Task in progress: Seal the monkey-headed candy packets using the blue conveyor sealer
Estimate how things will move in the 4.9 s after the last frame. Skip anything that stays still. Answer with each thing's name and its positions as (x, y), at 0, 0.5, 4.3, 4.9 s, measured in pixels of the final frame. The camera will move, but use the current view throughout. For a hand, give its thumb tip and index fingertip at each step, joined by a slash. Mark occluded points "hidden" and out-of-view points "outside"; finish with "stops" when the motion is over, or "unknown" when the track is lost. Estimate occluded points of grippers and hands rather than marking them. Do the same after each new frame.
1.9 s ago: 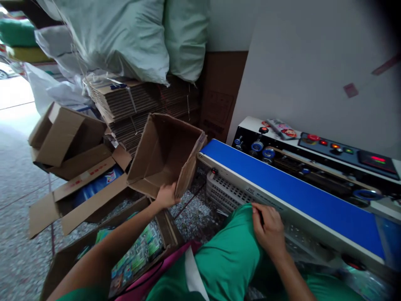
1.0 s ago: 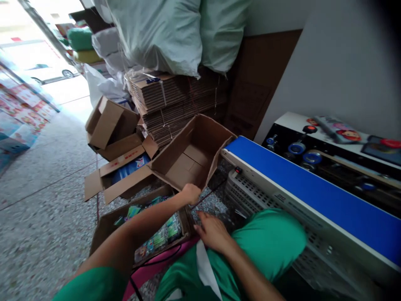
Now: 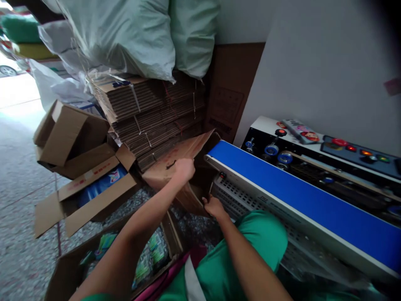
empty open cardboard box: (183, 171) (186, 161) (183, 158) (181, 162)
left hand: (189, 160)/(185, 163) (170, 141)/(170, 142) unknown
right hand: (204, 199)/(207, 193) (197, 191)/(197, 196) (211, 187)/(209, 190) (226, 200)/(223, 201)

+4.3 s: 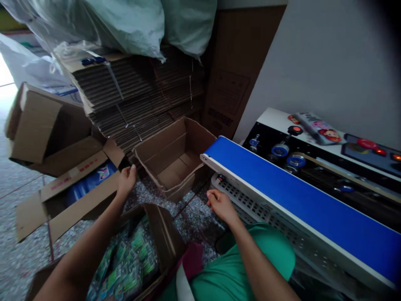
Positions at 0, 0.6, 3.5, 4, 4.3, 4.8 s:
right hand: (208, 193)/(205, 195) (224, 207)/(221, 207) unknown

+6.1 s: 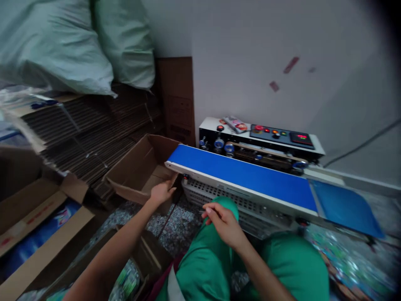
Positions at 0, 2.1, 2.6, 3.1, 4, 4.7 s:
empty open cardboard box: (144, 171) hidden hidden (142, 164) stops
stack of monkey candy packets: hidden (324, 243) (352, 252) outside outside (327, 276)
left hand: (175, 188)/(170, 183) (288, 218)/(293, 217) (287, 220)/(295, 218) outside outside/(368, 279) outside/(332, 254)
right hand: (209, 209)/(204, 209) (320, 234)/(328, 240) unknown

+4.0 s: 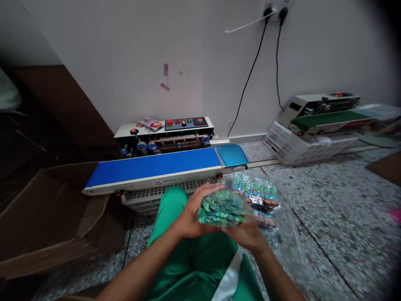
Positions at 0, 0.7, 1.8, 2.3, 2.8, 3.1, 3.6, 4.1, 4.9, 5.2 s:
stack of monkey candy packets: (222, 209) (219, 204) (215, 184) (202, 151) (191, 148) (183, 147) (183, 150) (185, 149) stops
monkey candy packet: hidden hidden hidden hidden (205, 138) (212, 135) (213, 146) (191, 147) (143, 150) (143, 150)
left hand: (224, 232)/(219, 191) (224, 226)/(217, 189) (216, 208)/(215, 178) (206, 166)/(205, 155) (198, 156)/(196, 151) (192, 154)/(189, 150) (190, 157)/(189, 155) (192, 156)/(189, 151) stops
right hand: (219, 222)/(219, 197) (215, 218)/(222, 198) (210, 200)/(216, 181) (211, 149)/(205, 147) (210, 142)/(206, 145) (220, 135)/(217, 136) (219, 144)/(219, 147) (199, 143)/(194, 141) (211, 139)/(210, 138) (218, 137)/(217, 136)

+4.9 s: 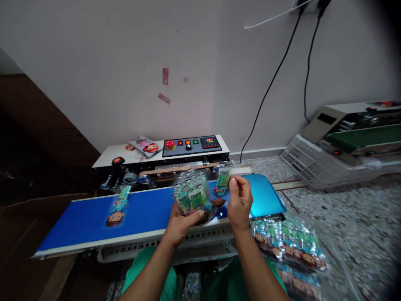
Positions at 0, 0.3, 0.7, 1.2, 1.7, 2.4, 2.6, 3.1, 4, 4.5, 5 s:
monkey candy packet: (221, 186) (231, 185) (239, 184) (182, 194) (67, 213) (67, 213) (67, 213) hidden hidden hidden hidden
monkey candy packet: hidden hidden hidden hidden (217, 189) (229, 185) (217, 190) (167, 198) (167, 198) hidden hidden
monkey candy packet: hidden hidden hidden hidden hidden hidden hidden (207, 192) (233, 184) (195, 191) (139, 200)
left hand: (205, 210)/(200, 195) (205, 210)/(199, 198) (200, 210)/(193, 194) (201, 208)/(193, 193) (202, 208)/(192, 190) (202, 209)/(194, 197) (202, 209)/(195, 197) (205, 208)/(197, 195) (208, 214)/(202, 201) (208, 214)/(201, 200) (206, 208)/(200, 198)
right hand: (234, 181)/(231, 178) (246, 180)/(243, 176) (247, 177)/(245, 177) (212, 182)/(209, 177) (231, 178)/(229, 177) (237, 173)/(236, 173) (224, 171)/(224, 169) (213, 183)/(213, 182) (239, 173)/(238, 175) (207, 188)/(203, 188) (233, 176)/(229, 169)

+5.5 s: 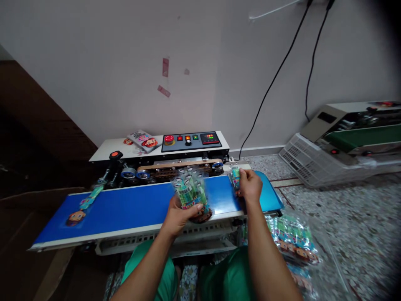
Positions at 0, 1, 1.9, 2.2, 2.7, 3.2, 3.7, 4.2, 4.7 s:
monkey candy packet: (236, 180) (149, 198) (149, 198) hidden hidden hidden hidden hidden hidden
monkey candy packet: hidden (225, 179) (182, 190) (169, 193) (169, 193) (169, 193) hidden hidden hidden
monkey candy packet: hidden hidden hidden (205, 192) (233, 183) (198, 189) (151, 197) (151, 197) hidden
left hand: (204, 204)/(197, 194) (204, 204)/(198, 192) (201, 202)/(195, 189) (202, 201)/(196, 187) (202, 201)/(195, 193) (200, 200)/(194, 189) (203, 200)/(198, 192) (203, 200)/(198, 193) (199, 199)/(193, 186)
right hand: (242, 169)/(239, 173) (239, 173)/(232, 167) (209, 176)/(204, 175) (212, 177)/(206, 172) (241, 168)/(241, 169) (211, 176)/(208, 174) (235, 171)/(230, 171) (235, 169)/(236, 171) (202, 179)/(197, 172)

